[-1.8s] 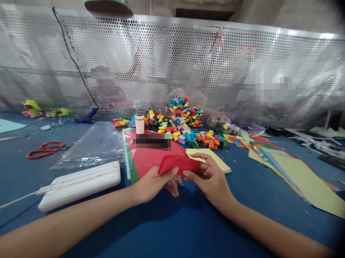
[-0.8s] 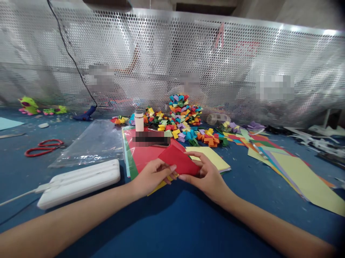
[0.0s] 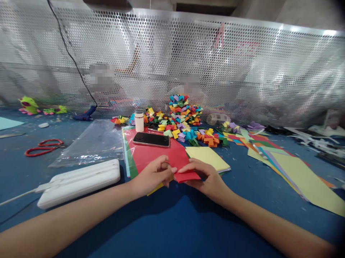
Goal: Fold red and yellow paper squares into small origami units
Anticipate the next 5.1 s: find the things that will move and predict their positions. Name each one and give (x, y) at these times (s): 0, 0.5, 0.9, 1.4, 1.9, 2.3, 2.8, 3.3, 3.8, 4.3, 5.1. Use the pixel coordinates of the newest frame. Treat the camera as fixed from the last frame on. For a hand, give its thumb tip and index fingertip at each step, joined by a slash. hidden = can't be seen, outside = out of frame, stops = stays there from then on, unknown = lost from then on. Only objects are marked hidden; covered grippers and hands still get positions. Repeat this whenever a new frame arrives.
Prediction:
red paper square: (187, 175) (184, 166) (184, 167) (183, 171) (181, 175) (180, 166) (179, 165) (180, 164) (179, 164) (179, 165) (180, 162)
left hand: (181, 168)/(171, 167) (181, 180)/(178, 174) (179, 171)/(178, 170) (179, 174)/(173, 175) (179, 170)/(170, 174) (176, 162)/(169, 167) (173, 158)/(166, 165) (173, 160)/(167, 167) (171, 158)/(167, 166) (172, 158)/(167, 166) (177, 163)/(173, 169)
right hand: (181, 180)/(179, 174) (181, 172)/(183, 172) (180, 171)/(188, 176) (186, 163)/(193, 155) (186, 166)/(189, 154) (183, 169)/(185, 155) (187, 167)/(186, 155) (189, 163)/(184, 157) (193, 158)/(187, 157) (188, 163)/(190, 157) (184, 167)/(185, 151)

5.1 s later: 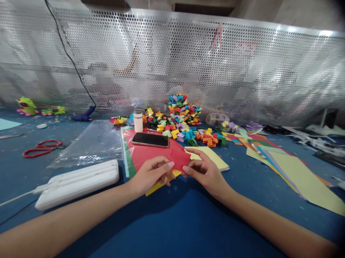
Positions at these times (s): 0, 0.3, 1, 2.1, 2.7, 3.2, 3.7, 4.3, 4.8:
red paper square: (179, 162) (179, 162) (181, 168) (173, 176) (173, 166) (172, 163) (174, 167) (173, 167) (172, 171)
left hand: (176, 162)/(172, 169) (175, 163)/(173, 167) (178, 170)/(171, 175) (178, 179)/(172, 170) (170, 160)/(168, 153) (170, 159)/(169, 152) (177, 175)/(174, 160) (177, 172)/(173, 161) (177, 173)/(175, 165)
right hand: (183, 167)/(184, 151) (184, 165)/(183, 151) (183, 171)/(178, 163) (182, 177)/(177, 159) (187, 184)/(179, 181) (181, 178)/(181, 179) (179, 174)/(184, 172) (180, 175)/(184, 171) (188, 164)/(188, 155)

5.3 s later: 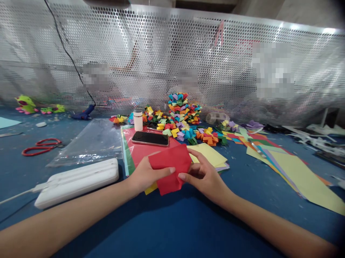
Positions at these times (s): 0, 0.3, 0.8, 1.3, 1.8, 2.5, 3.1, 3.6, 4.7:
red paper square: (171, 167) (171, 167) (171, 167) (171, 166) (172, 167) (172, 176) (174, 150) (171, 157) (178, 155)
left hand: (175, 168)/(174, 158) (175, 167)/(173, 158) (176, 168)/(173, 158) (176, 168)/(173, 157) (176, 168)/(174, 160) (179, 180)/(178, 172) (172, 160)/(169, 159) (165, 158)/(161, 157) (174, 169)/(175, 154)
right hand: (180, 175)/(183, 150) (177, 183)/(181, 152) (179, 177)/(181, 154) (177, 187)/(178, 167) (177, 184)/(179, 176) (186, 165)/(187, 160) (191, 162)/(191, 143) (185, 176)/(179, 158) (185, 171)/(183, 169)

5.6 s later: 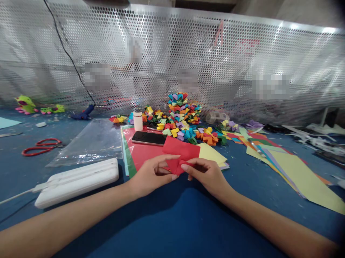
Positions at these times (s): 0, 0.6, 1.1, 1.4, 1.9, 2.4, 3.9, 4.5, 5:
white power bank: (79, 183) (79, 183) (79, 183) (79, 183) (79, 183) (54, 177) (51, 179) stops
left hand: (179, 178)/(180, 157) (181, 183)/(182, 162) (178, 174)/(181, 158) (178, 172)/(182, 164) (147, 145)/(150, 146) (103, 141)/(104, 140) (175, 171)/(166, 172) (180, 176)/(180, 158) (179, 179)/(180, 160)
right hand: (182, 168)/(181, 167) (181, 169)/(184, 164) (182, 167)/(185, 162) (182, 168)/(184, 164) (183, 166)/(186, 163) (184, 164)/(187, 162) (183, 165)/(187, 159) (185, 168)/(185, 164) (187, 166)/(185, 159)

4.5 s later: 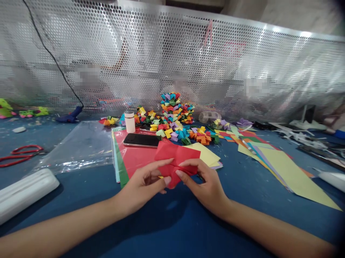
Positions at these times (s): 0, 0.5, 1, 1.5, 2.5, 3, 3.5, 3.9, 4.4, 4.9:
red paper square: (176, 161) (173, 160) (171, 160) (172, 158) (168, 163) (168, 164) (170, 164) (171, 166) (173, 166) (174, 164)
left hand: (173, 181)/(173, 160) (172, 183)/(174, 163) (172, 183)/(174, 173) (171, 180)/(172, 171) (158, 161)/(158, 154) (167, 171)/(163, 154) (170, 180)/(164, 155) (171, 182)/(165, 156) (167, 177)/(172, 160) (173, 186)/(174, 164)
right hand: (179, 171)/(179, 167) (181, 169)/(178, 162) (179, 171)/(178, 164) (177, 173)/(176, 167) (182, 177)/(176, 176) (175, 171)/(173, 172) (176, 168)/(181, 170) (175, 176)/(178, 173) (173, 174)/(173, 181) (173, 174)/(176, 178)

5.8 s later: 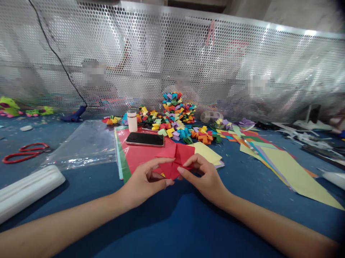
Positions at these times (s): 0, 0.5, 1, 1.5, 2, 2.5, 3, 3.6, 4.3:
red paper square: (176, 161) (175, 159) (176, 160) (177, 163) (175, 168) (173, 169) (172, 168) (170, 165) (171, 165)
left hand: (174, 183)/(173, 160) (172, 184)/(176, 178) (172, 182)/(175, 176) (167, 177)/(169, 176) (161, 162)/(165, 161) (167, 166)/(171, 156) (168, 169)/(169, 155) (168, 170)/(167, 152) (169, 176)/(168, 153)
right hand: (178, 169)/(184, 169) (179, 169)/(183, 162) (179, 168)/(179, 161) (190, 156)/(183, 147) (183, 163)/(178, 160) (187, 173)/(175, 165) (187, 177)/(173, 165) (181, 181)/(173, 173) (180, 175)/(178, 164)

